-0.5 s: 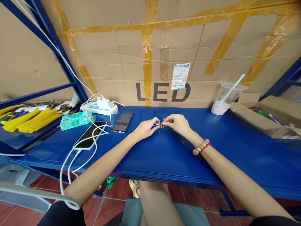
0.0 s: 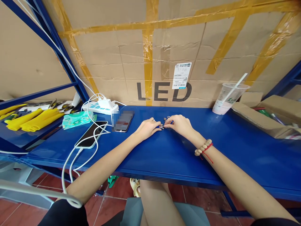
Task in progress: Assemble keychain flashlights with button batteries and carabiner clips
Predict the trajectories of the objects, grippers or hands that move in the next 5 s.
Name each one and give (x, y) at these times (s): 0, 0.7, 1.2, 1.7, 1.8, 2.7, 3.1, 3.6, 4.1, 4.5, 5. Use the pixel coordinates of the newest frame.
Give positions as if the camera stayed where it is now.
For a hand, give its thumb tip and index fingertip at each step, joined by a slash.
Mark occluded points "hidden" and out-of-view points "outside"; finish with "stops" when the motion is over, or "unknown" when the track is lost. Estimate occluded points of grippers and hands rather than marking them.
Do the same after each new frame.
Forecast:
small keychain flashlight body: (158, 126) (155, 126) (155, 122) (156, 122) (156, 121) (157, 119) (157, 119) (157, 119) (154, 121) stops
silver button battery: hidden hidden hidden (159, 127) (159, 127) (159, 117) (160, 117) (159, 117) hidden hidden hidden
silver button battery: hidden hidden hidden hidden hidden hidden hidden hidden (161, 126) (160, 118) (157, 118)
left hand: (162, 129)/(160, 127) (160, 129)/(158, 127) (161, 125)/(159, 119) (159, 120)/(160, 120) (159, 121)/(160, 121) (159, 121)/(162, 119) (160, 121)/(162, 118) (159, 122)/(159, 120) (159, 124)/(158, 120) (158, 124)/(157, 121) (157, 122)/(158, 119)
right hand: (165, 125)/(165, 126) (162, 127)/(163, 126) (161, 127)/(164, 128) (161, 128)/(161, 129) (159, 129)/(160, 129) (161, 117)/(161, 118) (161, 118)/(162, 119) (161, 119)/(161, 119) (162, 127)/(162, 127) (160, 118)/(160, 120) (158, 119)/(157, 120)

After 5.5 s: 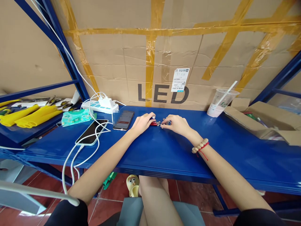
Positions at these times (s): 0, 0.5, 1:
silver button battery: hidden (158, 127) (158, 117)
right hand: (161, 125)/(162, 125) (158, 128)/(159, 128) (159, 117)/(160, 118)

